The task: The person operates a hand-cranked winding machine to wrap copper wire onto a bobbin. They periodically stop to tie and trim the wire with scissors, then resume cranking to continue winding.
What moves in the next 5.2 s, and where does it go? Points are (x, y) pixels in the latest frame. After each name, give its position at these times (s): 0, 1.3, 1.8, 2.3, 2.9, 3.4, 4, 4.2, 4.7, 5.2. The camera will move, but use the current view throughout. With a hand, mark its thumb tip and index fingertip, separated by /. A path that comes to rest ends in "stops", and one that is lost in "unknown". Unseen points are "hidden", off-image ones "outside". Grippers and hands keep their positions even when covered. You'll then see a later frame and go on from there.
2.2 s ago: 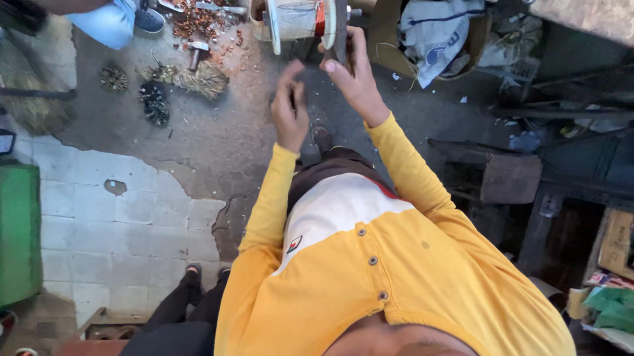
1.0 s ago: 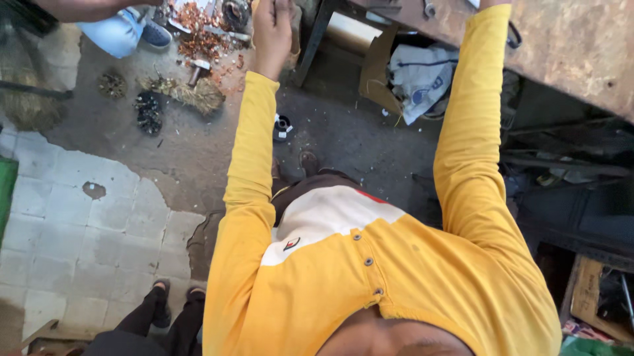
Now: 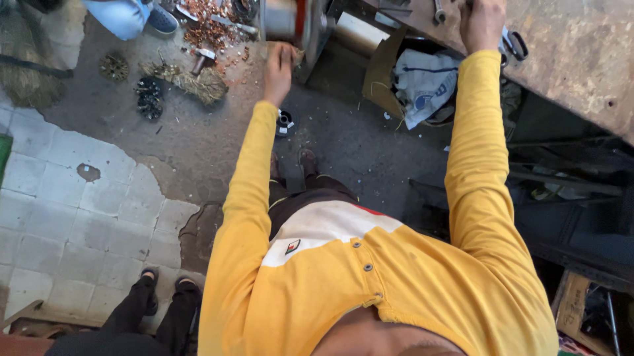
white bobbin winding frame with copper wire coil: (292, 20) hidden hidden (330, 18) outside (315, 31) outside (305, 2) (305, 10) (310, 42)
metal crank handle: (470, 4) outside (478, 20) outside (481, 20) outside outside outside (484, 22) outside
left hand: (289, 48)/(293, 58) (291, 75)/(295, 82) (289, 78)/(293, 85) (290, 81)/(294, 85) (291, 84)/(294, 89) (292, 86)/(295, 91) (292, 90)/(295, 96) stops
right hand: (466, 9)/(471, 3) outside (478, 34)/(482, 25) outside (486, 29)/(490, 22) outside outside unknown

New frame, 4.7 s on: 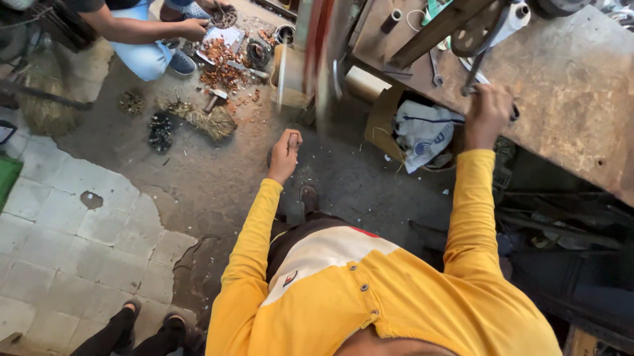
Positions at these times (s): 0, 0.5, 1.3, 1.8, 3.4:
white bobbin winding frame with copper wire coil: (311, 64) (315, 90) hidden hidden (318, 97)
metal crank handle: (472, 83) outside outside (459, 60) outside
right hand: (478, 93)/(479, 87) outside (572, 7)/outside (454, 63)/(460, 50) outside

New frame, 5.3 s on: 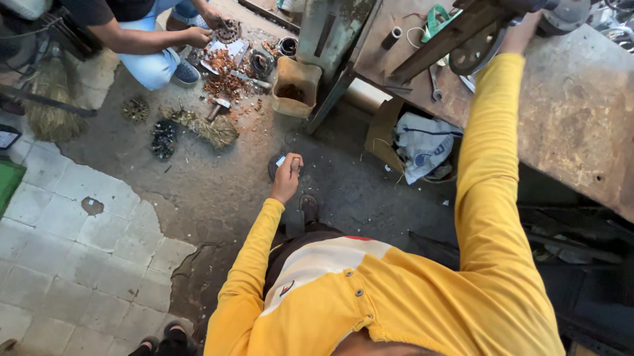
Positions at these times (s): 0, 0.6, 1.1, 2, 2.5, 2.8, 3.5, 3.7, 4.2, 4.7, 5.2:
white bobbin winding frame with copper wire coil: hidden hidden (311, 80) (320, 110) (316, 106) (313, 104) (318, 42) (323, 116) (319, 112) (312, 84) (316, 75)
metal crank handle: (520, 18) (565, 25) (456, 82) (456, 90) (554, 7) (553, 10) (550, 14) (540, 36) (513, 95) (517, 27) (504, 98)
right hand: (498, 2)/outside (571, 34)/(574, 16) (453, 87)/(458, 79) (458, 100)/(459, 91) (536, 3)/outside (455, 71)/(457, 57) (542, 10)/outside (475, 44)/(487, 29) (527, 105)/(525, 96) (491, 29)/(495, 13) (514, 111)/(513, 103)

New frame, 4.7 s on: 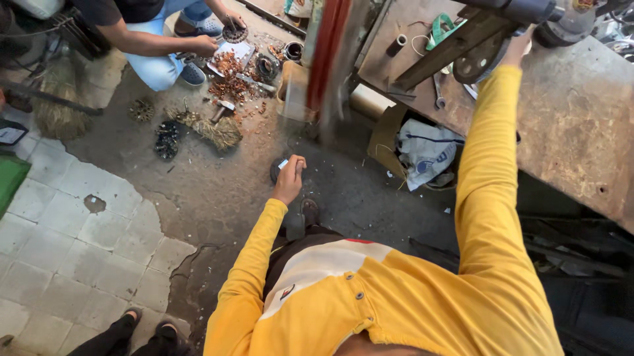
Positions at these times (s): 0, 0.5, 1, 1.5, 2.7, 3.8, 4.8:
white bobbin winding frame with copper wire coil: (314, 84) (318, 76) (320, 85) (322, 93) (315, 140) hidden (409, 103)
metal crank handle: (521, 30) (507, 101) (527, 28) (485, 101) (463, 91) (468, 97) hidden
left hand: (303, 161)/(303, 162) (302, 161)/(303, 163) (304, 160)/(304, 161) (303, 158)/(303, 159) (304, 155)/(303, 157) (304, 178)/(304, 179) (302, 221)/(300, 219)
right hand: (495, 31)/(499, 15) (516, 115)/(515, 107) (514, 10)/outside (487, 121)/(490, 111) (463, 96)/(463, 83) (462, 112)/(474, 96) (408, 175)/(390, 138)

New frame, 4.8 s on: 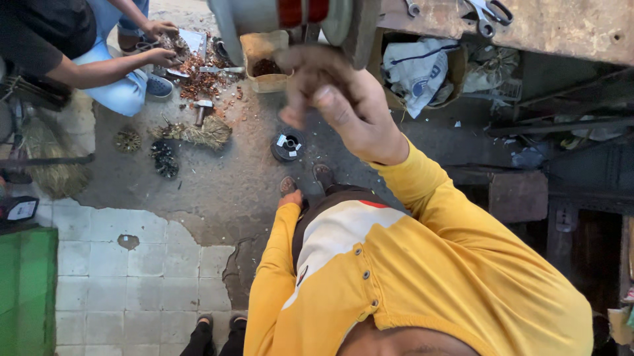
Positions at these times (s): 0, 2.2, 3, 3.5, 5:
white bobbin winding frame with copper wire coil: (287, 14) hidden (270, 69) (261, 77) (192, 110)
left hand: (303, 193)/(300, 192) (242, 88)/(244, 72) (249, 26)/(265, 30) (246, 40)/(258, 39) (186, 79)/(190, 80)
right hand: (323, 99)/(294, 67) (302, 30)/(290, 23) (316, 163)/(306, 166) (314, 183)/(299, 182) unknown

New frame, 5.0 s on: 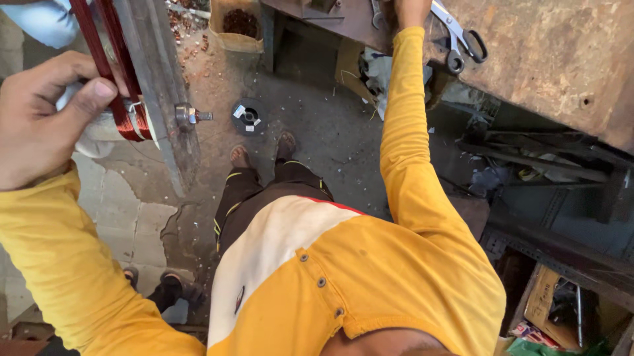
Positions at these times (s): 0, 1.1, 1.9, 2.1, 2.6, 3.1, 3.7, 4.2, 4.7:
white bobbin winding frame with copper wire coil: (124, 117) (205, 135) (202, 144) (198, 145) (200, 140) (168, 161) (163, 163) stops
piece of white tying string: hidden hidden hidden hidden (173, 87) (164, 92) (174, 74) (165, 73) (161, 82)
left hand: (112, 87)/(118, 86) (190, 107)/(186, 98) (190, 110)/(184, 103) (166, 94)/(172, 78) (189, 79)/(179, 65) (138, 96)/(137, 91) (187, 78)/(175, 69) (161, 77)/(142, 67) (140, 78)/(153, 74)

